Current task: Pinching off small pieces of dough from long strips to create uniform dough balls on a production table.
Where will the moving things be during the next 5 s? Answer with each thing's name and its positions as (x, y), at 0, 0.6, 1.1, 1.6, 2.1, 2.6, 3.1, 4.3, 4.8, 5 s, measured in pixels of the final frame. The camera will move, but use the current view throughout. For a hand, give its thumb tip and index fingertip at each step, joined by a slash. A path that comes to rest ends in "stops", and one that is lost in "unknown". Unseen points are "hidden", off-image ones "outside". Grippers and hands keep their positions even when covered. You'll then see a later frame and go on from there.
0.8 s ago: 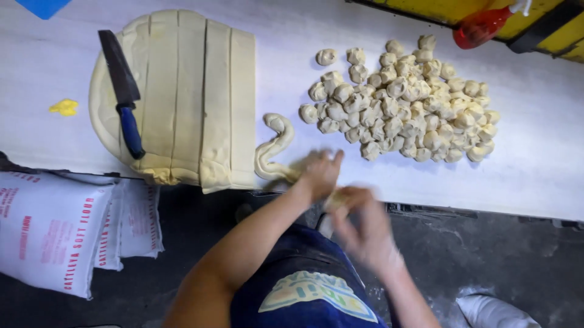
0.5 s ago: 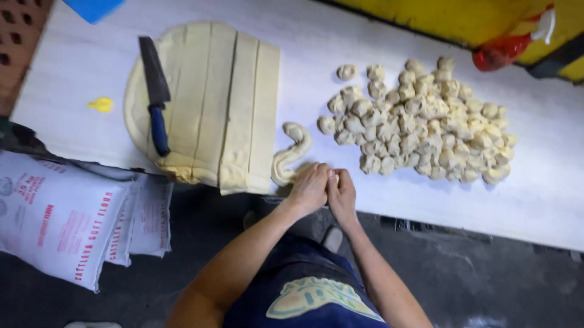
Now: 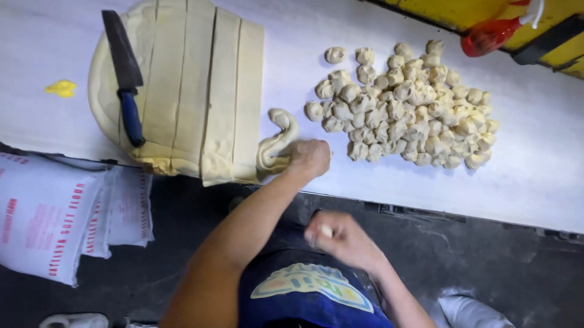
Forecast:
long dough strip: (276, 143) (285, 138) (288, 142) (314, 157) (286, 163) (302, 171) (350, 169) (319, 179) (311, 170) (311, 173)
small dough ball: (325, 231) (329, 146) (329, 146) (367, 149) hidden hidden hidden hidden hidden hidden
small dough ball: hidden hidden (331, 241) (382, 153) hidden hidden hidden hidden hidden hidden
left hand: (324, 158)/(325, 156) (309, 177)/(311, 155) (338, 171)/(330, 169) (375, 155)/(381, 136) (293, 127)/(299, 115) (293, 137)/(282, 151) (332, 152)/(324, 133) (361, 185)/(360, 183) (345, 187)/(348, 173) (350, 186)/(350, 180)
right hand: (314, 223)/(318, 227) (308, 152)/(306, 163) (329, 227)/(324, 229) (374, 157)/(387, 147) (285, 192)/(300, 159) (323, 192)/(327, 181) (339, 167)/(340, 149) (374, 210)/(368, 212) (355, 169)/(348, 175) (361, 170)/(356, 179)

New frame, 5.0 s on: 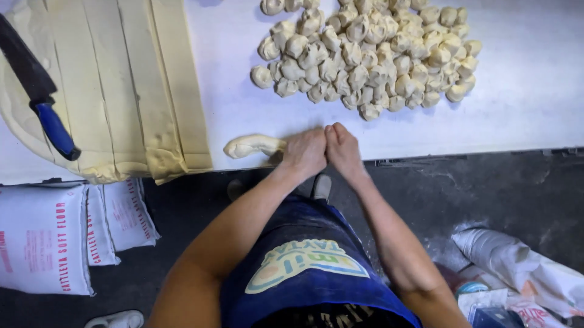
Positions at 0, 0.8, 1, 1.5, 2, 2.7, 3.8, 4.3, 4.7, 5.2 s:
long dough strip: (272, 146) (264, 148) (264, 143) (245, 147) (264, 137) (251, 135) (229, 112) (269, 146) hidden hidden
small dough ball: hidden hidden (318, 222) (326, 161) (332, 104) (325, 105) stops
small dough ball: hidden hidden hidden hidden hidden hidden (278, 205) (288, 107) stops
left hand: (321, 150)/(320, 143) (309, 151)/(306, 143) (314, 145)/(309, 139) (287, 157)/(286, 131) (282, 151)/(271, 131) (282, 132)/(270, 109) (251, 114)/(240, 116) (279, 153)/(277, 137) (274, 158)/(269, 138) (259, 77)/(254, 90)
right hand: (328, 130)/(327, 140) (313, 129)/(313, 139) (310, 193)/(308, 198) (288, 125)/(289, 139) (324, 120)/(325, 114) (279, 177)/(282, 163) (264, 214)/(266, 203) (292, 128)/(285, 128) (273, 133)/(272, 141) (263, 172)/(259, 172)

